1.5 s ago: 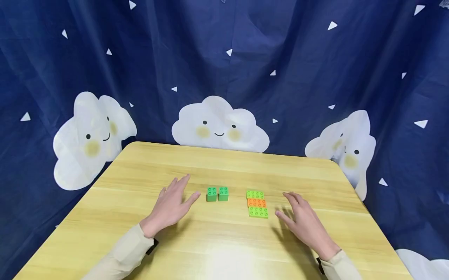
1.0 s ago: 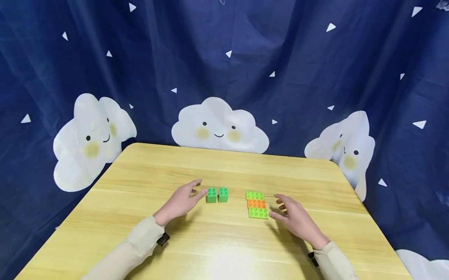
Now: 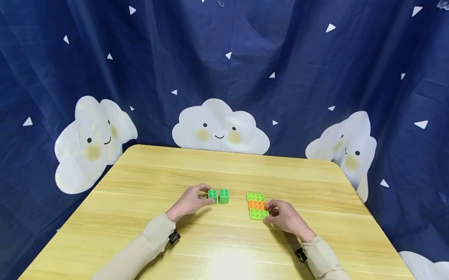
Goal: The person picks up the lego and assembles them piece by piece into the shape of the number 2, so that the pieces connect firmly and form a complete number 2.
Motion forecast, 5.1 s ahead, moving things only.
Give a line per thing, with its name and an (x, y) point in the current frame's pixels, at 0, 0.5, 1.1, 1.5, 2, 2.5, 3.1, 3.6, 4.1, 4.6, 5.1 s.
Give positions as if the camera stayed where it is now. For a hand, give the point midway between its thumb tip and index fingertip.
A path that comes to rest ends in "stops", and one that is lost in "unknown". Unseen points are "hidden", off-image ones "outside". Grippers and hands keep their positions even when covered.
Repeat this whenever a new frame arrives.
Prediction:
green square lego brick: (213, 196) (211, 198) (208, 203) (210, 206) (214, 209) (219, 211) (226, 218) stops
lime green flat lego plate: (259, 215) (258, 215) (253, 218) (248, 219) (242, 220) (236, 221) (235, 223) stops
left hand: (211, 196) (209, 197) (206, 202) (208, 206) (212, 208) (217, 212) (225, 218) stops
right hand: (264, 217) (264, 219) (259, 222) (254, 223) (246, 222) (240, 224) (237, 226) (235, 228) (236, 227) (236, 226) (235, 222)

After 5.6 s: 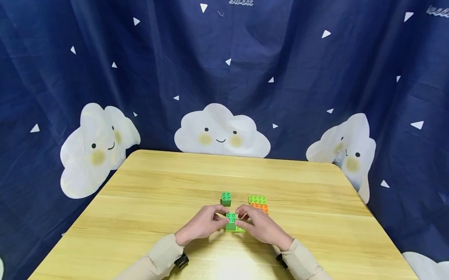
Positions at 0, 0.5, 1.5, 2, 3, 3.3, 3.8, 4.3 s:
right hand: (233, 220) (233, 221) (232, 223) (240, 214) (260, 210) (261, 212) stops

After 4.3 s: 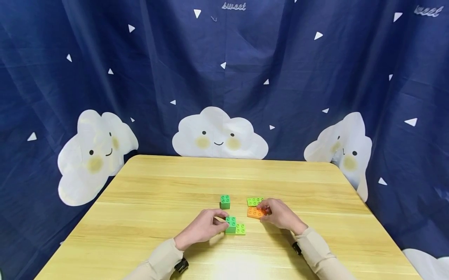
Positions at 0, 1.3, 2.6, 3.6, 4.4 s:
orange flat lego plate: (256, 213) (250, 210) (237, 217) (237, 220) (236, 221)
left hand: (229, 224) (226, 211) (230, 218) (231, 221) (229, 224)
right hand: (259, 216) (251, 213) (237, 221) stops

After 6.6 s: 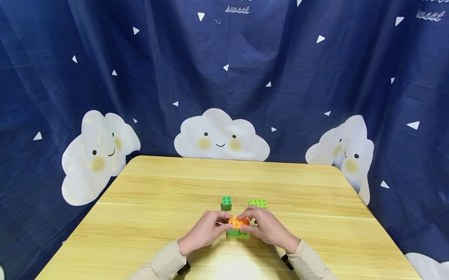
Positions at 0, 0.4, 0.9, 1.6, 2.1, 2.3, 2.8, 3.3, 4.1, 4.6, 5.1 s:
green square lego brick: (227, 203) (227, 203) (227, 203) (227, 203) (227, 203) (227, 203) (227, 203) (227, 204) (228, 204) (235, 201) (243, 201)
right hand: (236, 226) (237, 226) (237, 227) (237, 223) (239, 202) (238, 200) (233, 201) (229, 203) (228, 204) (235, 199) (242, 199)

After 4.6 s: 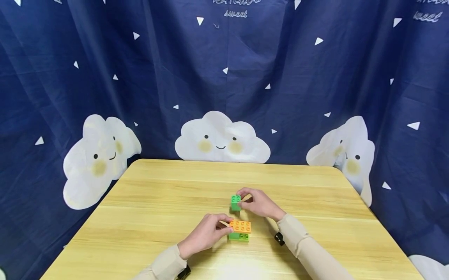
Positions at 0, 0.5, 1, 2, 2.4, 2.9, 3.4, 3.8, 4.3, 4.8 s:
green square lego brick: (236, 203) (243, 203) (246, 207) (246, 221) stops
right hand: (235, 201) (242, 201) (246, 205) (245, 220) (244, 220) (244, 220) (244, 222) (245, 223) (244, 221) (253, 210)

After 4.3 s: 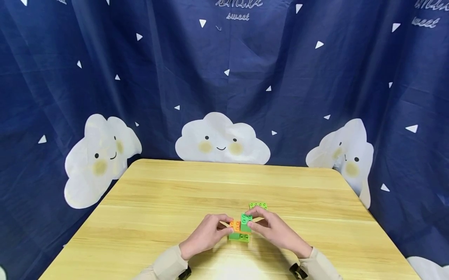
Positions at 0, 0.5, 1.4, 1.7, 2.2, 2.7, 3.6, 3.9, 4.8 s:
lime green flat lego plate: (258, 205) (258, 205) (258, 205) (257, 207) (257, 208) (256, 207) (256, 198) (254, 198) (242, 211)
left hand: (234, 228) (234, 228) (234, 229) (234, 229) (234, 229) (234, 228) (222, 202) (223, 201) (233, 211)
right hand: (245, 221) (253, 210) (259, 205) (258, 208) (259, 210) (259, 209) (258, 200) (256, 200) (246, 214)

